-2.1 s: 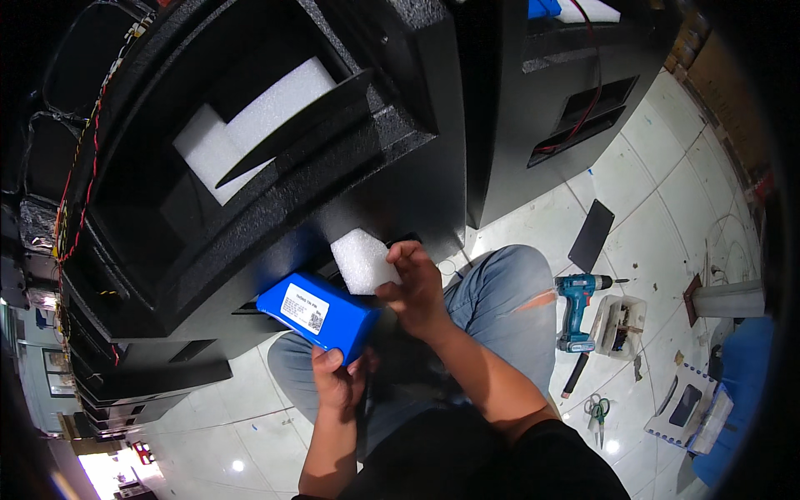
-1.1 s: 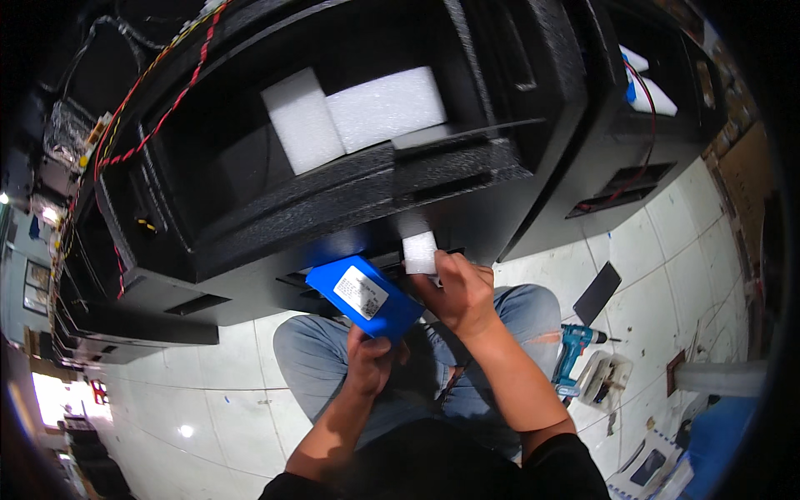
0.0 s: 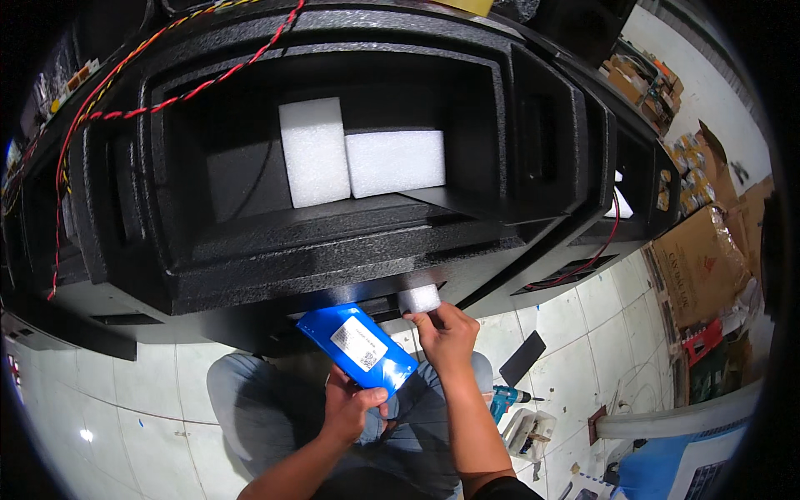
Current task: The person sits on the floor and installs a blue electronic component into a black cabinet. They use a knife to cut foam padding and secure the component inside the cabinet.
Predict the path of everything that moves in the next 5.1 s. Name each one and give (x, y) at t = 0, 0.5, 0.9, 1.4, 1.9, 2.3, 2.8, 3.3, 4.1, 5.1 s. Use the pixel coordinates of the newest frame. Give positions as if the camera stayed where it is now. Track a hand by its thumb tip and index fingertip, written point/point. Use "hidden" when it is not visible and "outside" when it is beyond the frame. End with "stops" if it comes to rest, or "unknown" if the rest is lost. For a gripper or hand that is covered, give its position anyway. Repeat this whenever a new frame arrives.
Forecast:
blue battery pack: (358, 349) (357, 338) (365, 334) (359, 329) (371, 340) (363, 346) (373, 334) (373, 325) (371, 316) (368, 316)
small white foam block: (419, 299) (418, 299) (418, 299) (418, 299) (418, 299) (414, 296) (409, 293) stops
left hand: (382, 392)/(365, 355) (384, 378)/(368, 346) (396, 371)/(383, 350) (332, 311)/(324, 277) (392, 305)/(401, 200) (411, 295)/(404, 199) (414, 290)/(400, 197) (382, 293)/(394, 189) (399, 274)/(403, 187) (398, 271)/(401, 198)
right hand: (411, 309)/(429, 321) (393, 400)/(419, 348) (384, 372)/(425, 334) (371, 364)/(419, 323) (368, 365)/(415, 321) (360, 375)/(396, 333) (362, 360)/(401, 313) (372, 369)/(409, 316) (374, 353)/(399, 306) (394, 309)/(404, 318)

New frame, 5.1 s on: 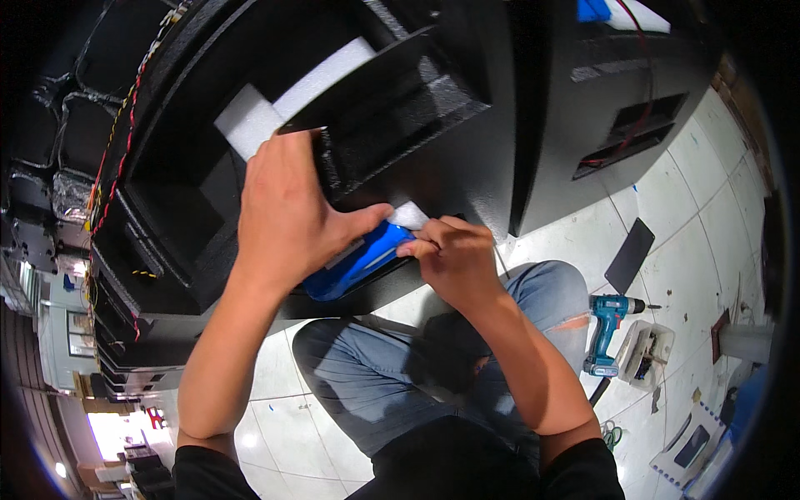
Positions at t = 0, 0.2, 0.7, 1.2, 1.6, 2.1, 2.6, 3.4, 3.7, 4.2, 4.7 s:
blue battery pack: (358, 262) (353, 262) (373, 264) (381, 258) (374, 262) (377, 259) (375, 257) (361, 263) (357, 259) (307, 322) (307, 322)
small white foam block: (408, 216) (401, 217) (406, 216) (402, 219) (406, 220) (401, 215) (409, 216) (383, 247) stops
left hand: (369, 205)/(318, 135) (367, 206)/(315, 130) (395, 221)/(310, 132) (375, 214)/(311, 139) (379, 222)/(297, 134) (371, 216)/(309, 145) (374, 210)/(313, 160) (324, 245)/(264, 204) (317, 238)/(255, 208) (320, 232)/(261, 198) (176, 208)/(144, 206)
right hand: (406, 242)/(421, 248) (397, 241)/(412, 243) (411, 226)/(401, 202) (391, 221)/(392, 196) (412, 231)/(407, 215) (400, 225)/(401, 214) (407, 230)/(404, 215) (371, 291)/(343, 258) (351, 271)/(336, 246) (367, 243)/(375, 227) outside

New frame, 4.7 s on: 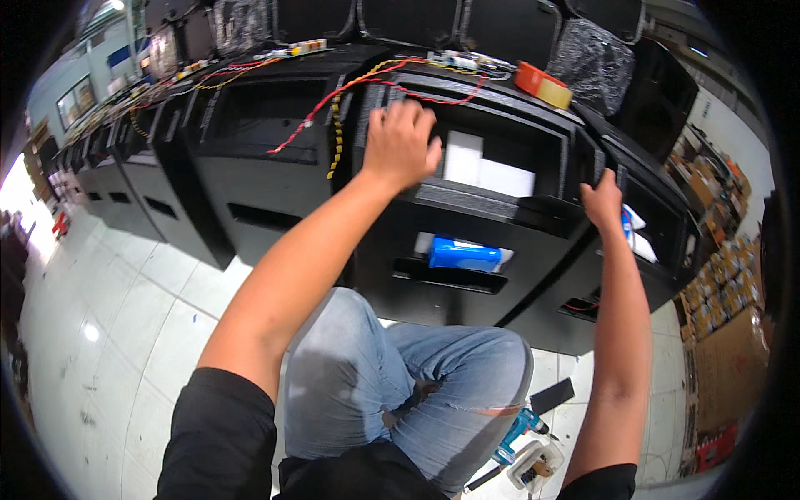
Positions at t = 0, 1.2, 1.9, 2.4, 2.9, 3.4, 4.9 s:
left hand: (435, 146)/(424, 121) (384, 124)/(376, 123) (373, 120)/(363, 122) (378, 109)/(368, 115) (378, 109)/(374, 115) (377, 110)/(375, 117) (447, 270)/(460, 237)
right hand: (585, 183)/(602, 172) (586, 185)/(607, 170) (585, 181)/(603, 174) (587, 176)/(605, 167) (592, 179)/(610, 173) (593, 180)/(611, 174) (466, 256)/(471, 268)

